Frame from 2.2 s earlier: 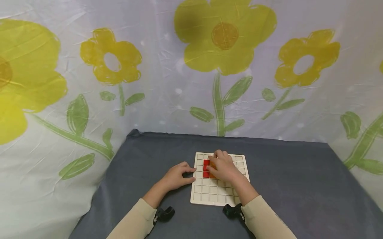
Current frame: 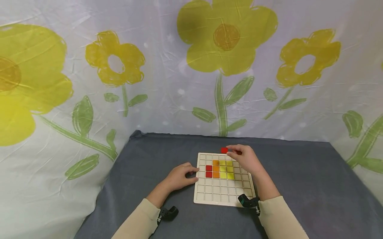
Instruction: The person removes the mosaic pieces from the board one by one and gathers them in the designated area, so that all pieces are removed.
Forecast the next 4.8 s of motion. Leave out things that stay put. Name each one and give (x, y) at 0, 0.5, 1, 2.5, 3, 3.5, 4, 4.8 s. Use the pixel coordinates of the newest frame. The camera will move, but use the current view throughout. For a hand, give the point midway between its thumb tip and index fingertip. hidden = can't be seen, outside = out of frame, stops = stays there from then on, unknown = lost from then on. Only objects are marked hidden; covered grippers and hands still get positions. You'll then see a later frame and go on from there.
red square mosaic tile: (224, 151) (241, 145) (253, 148) (256, 165) stops
right hand: (222, 150) (237, 145) (249, 146) (252, 163) (253, 155) (247, 143) (230, 143) (214, 154)

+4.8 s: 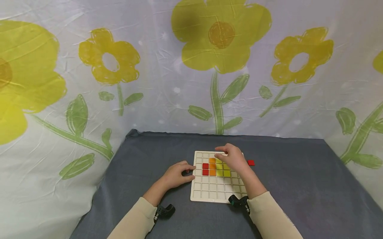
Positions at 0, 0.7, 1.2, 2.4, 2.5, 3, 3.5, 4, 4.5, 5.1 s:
orange square mosaic tile: (212, 161) (212, 161) (212, 160) (219, 151) (221, 149) (235, 144) (249, 143) (258, 147) (263, 153) (261, 162)
right hand: (210, 152) (209, 160) (208, 160) (216, 150) (218, 149) (232, 144) (246, 142) (254, 146) (259, 153) (258, 161)

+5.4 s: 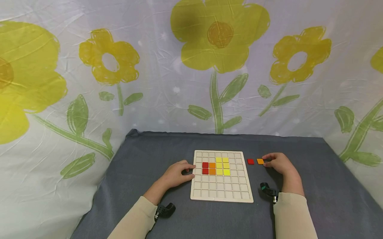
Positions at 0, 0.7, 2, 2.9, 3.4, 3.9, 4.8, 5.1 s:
yellow square mosaic tile: (219, 159) (219, 159) (219, 159) (219, 159) (219, 159) (219, 158) (233, 145) (242, 142)
right hand: (258, 161) (257, 149) (221, 151) (215, 159) (215, 159) (216, 158) (230, 145) (240, 143)

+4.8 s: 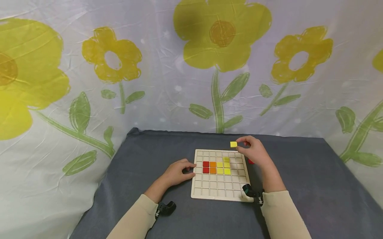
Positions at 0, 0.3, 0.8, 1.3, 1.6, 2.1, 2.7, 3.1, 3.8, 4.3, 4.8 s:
yellow square mosaic tile: (233, 144) (243, 142) (255, 142) (266, 144) (270, 148) (275, 154) (273, 160) stops
right hand: (231, 144) (240, 142) (252, 142) (262, 144) (266, 147) (270, 153) (271, 159) (270, 159) (266, 144) (255, 138) (239, 141)

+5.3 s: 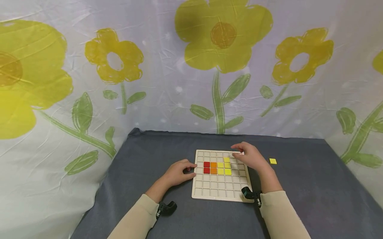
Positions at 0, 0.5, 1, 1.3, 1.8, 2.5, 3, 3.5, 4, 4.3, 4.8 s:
yellow square mosaic tile: (227, 160) (227, 160) (227, 160) (227, 159) (230, 155) (240, 145) (253, 141) (266, 142) (278, 145) (284, 149) (286, 159)
right hand: (226, 150) (224, 158) (224, 158) (224, 157) (227, 154) (238, 145) (251, 142) (263, 142) (275, 146) (281, 149) (284, 159)

